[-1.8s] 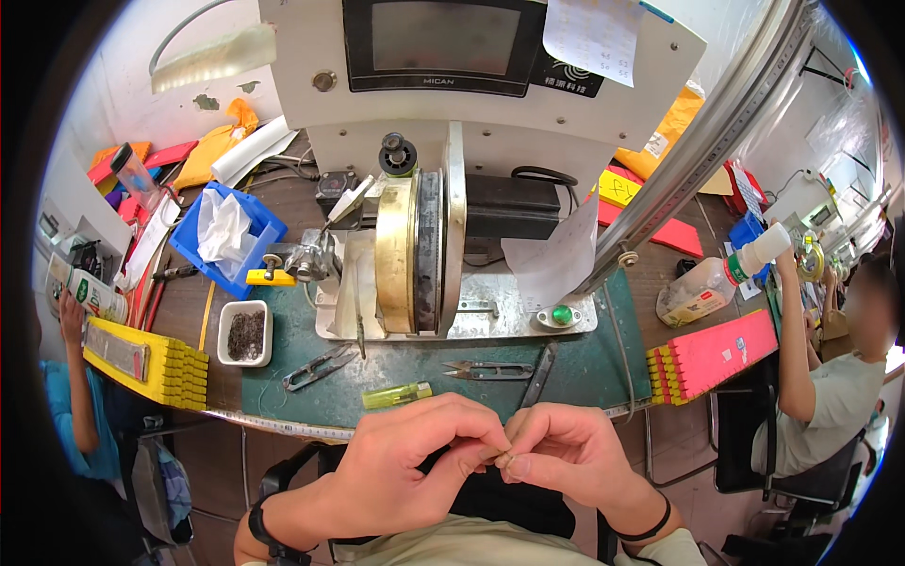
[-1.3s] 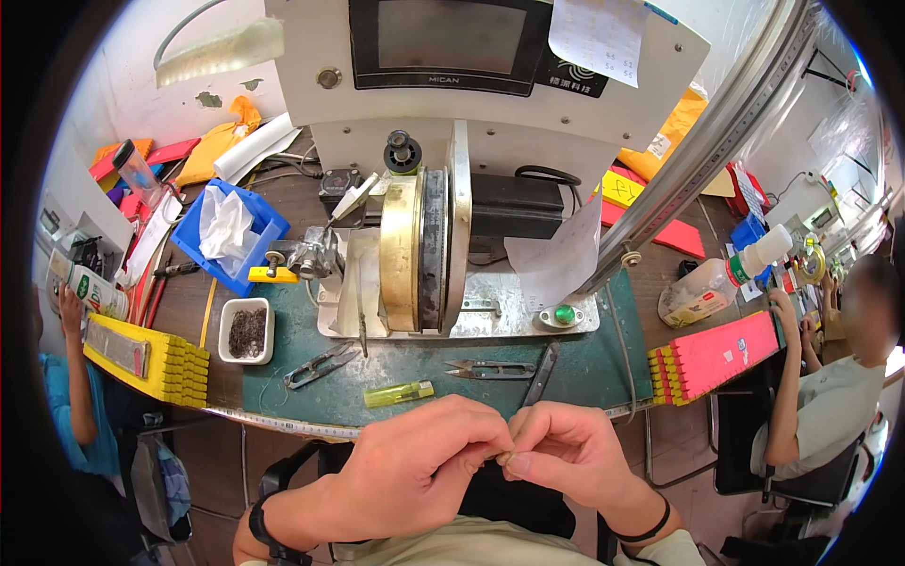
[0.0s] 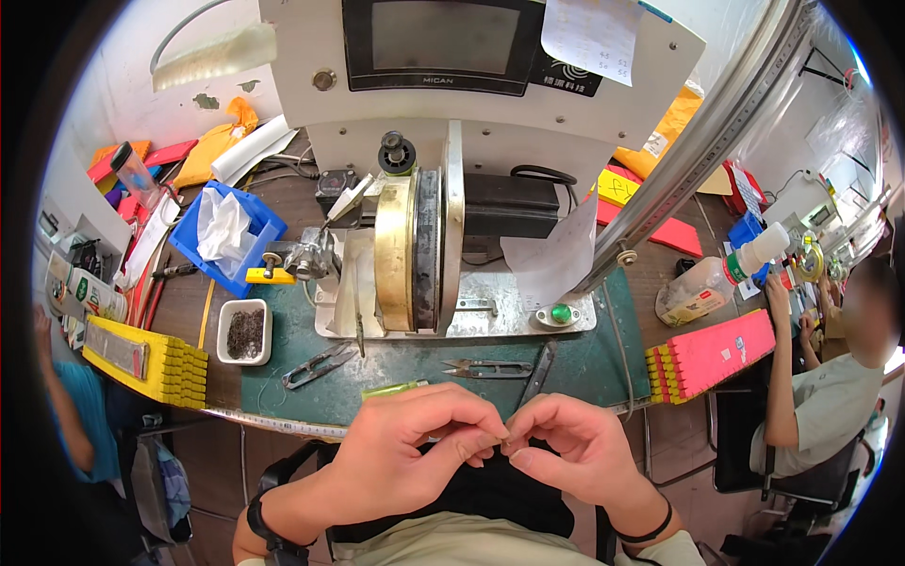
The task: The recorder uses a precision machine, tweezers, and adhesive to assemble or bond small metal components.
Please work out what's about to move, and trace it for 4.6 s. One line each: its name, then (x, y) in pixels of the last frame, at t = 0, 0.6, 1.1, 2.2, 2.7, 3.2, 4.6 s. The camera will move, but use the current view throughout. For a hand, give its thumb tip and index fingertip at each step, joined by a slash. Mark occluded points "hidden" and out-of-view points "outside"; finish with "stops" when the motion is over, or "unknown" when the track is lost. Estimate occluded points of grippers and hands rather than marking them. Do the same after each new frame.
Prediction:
small metal hook with thin line: (502, 443) (505, 451) (507, 445) (763, 481) (756, 493) hidden (763, 364)
left hand: (481, 437)/(492, 432) (490, 448)/(501, 440) (481, 447)/(498, 432) (668, 432)/(705, 411) (635, 519)/(671, 495) (688, 493)/(722, 466) (765, 361)/(769, 356)
right hand: (515, 461)/(507, 433) (517, 470)/(510, 451) (515, 458)/(511, 448) (765, 480)/(757, 478) (758, 492)/(755, 489) unknown

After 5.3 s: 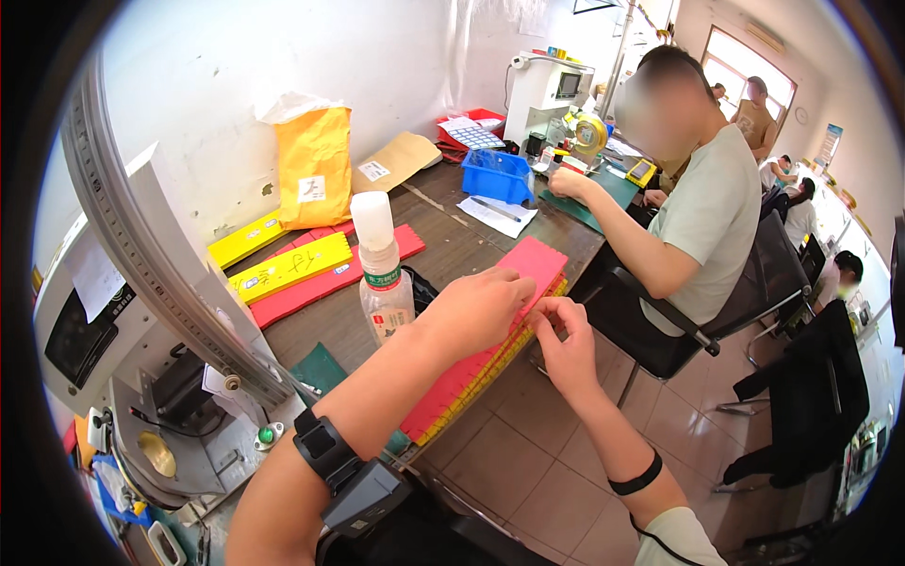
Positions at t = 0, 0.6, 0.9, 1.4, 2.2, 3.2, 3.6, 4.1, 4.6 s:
left hand: (509, 311)/(516, 302) (515, 313)/(521, 304) (516, 313)/(523, 304) (505, 320)/(519, 306) (514, 320)/(525, 308) outside/(201, 542) (179, 536)/(176, 532) (172, 526)/(174, 526) (170, 529)/(167, 525)
right hand: (533, 316)/(535, 311) (531, 318)/(536, 315) (532, 317)/(536, 314) (532, 318)/(535, 318) (543, 322)/(542, 320) outside outside (400, 551)/(408, 550) (402, 546)/(411, 547)

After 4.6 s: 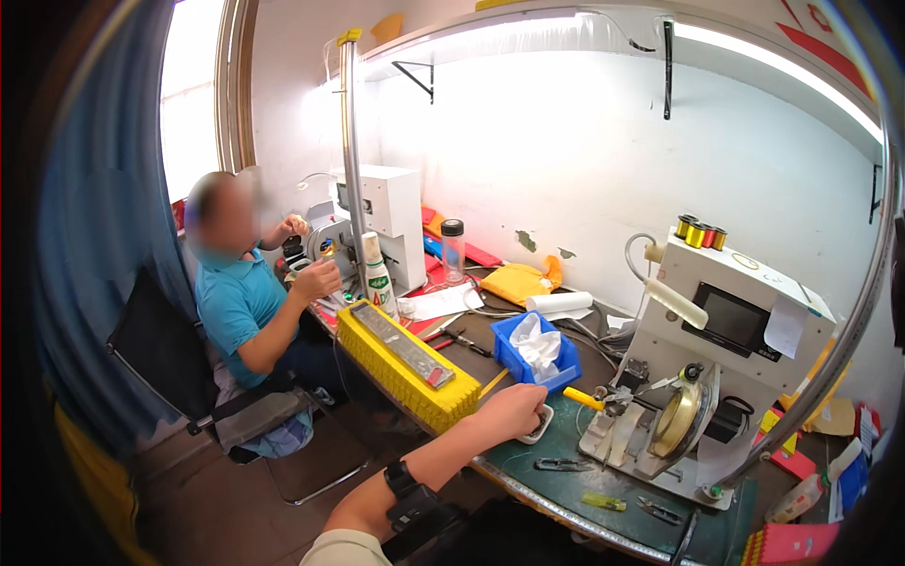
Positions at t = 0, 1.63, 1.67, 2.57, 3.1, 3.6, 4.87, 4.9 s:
left hand: (534, 414)/(535, 411) (327, 345)/(334, 364) (301, 337)/(309, 358) (394, 492)/(398, 492) (406, 529)/(404, 526) (400, 549)/(403, 546) outside outside
right hand: outside outside outside outside outside (679, 563)/(666, 557) outside outside

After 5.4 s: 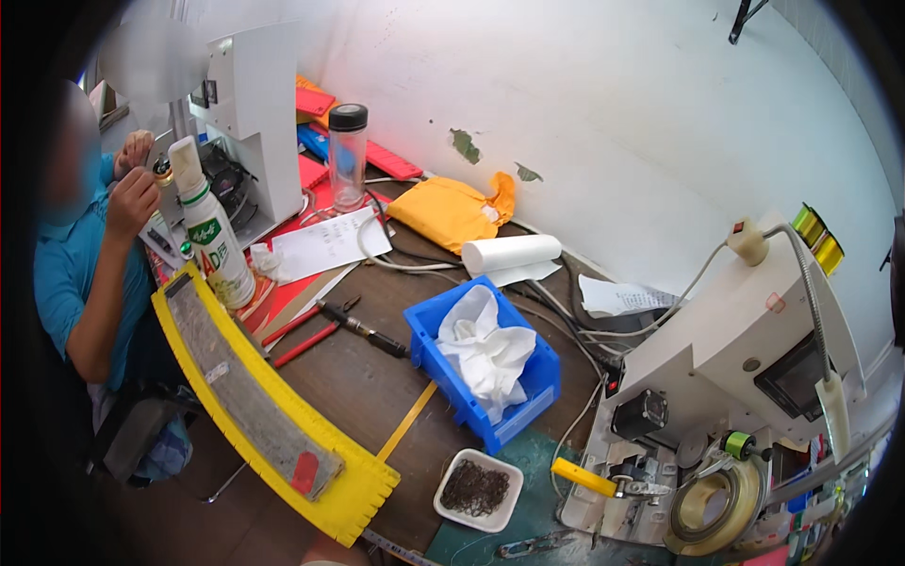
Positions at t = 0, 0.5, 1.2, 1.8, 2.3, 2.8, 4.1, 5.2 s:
left hand: (391, 523)/(393, 508) (414, 485)/(413, 465) (325, 530)/(326, 495) unknown

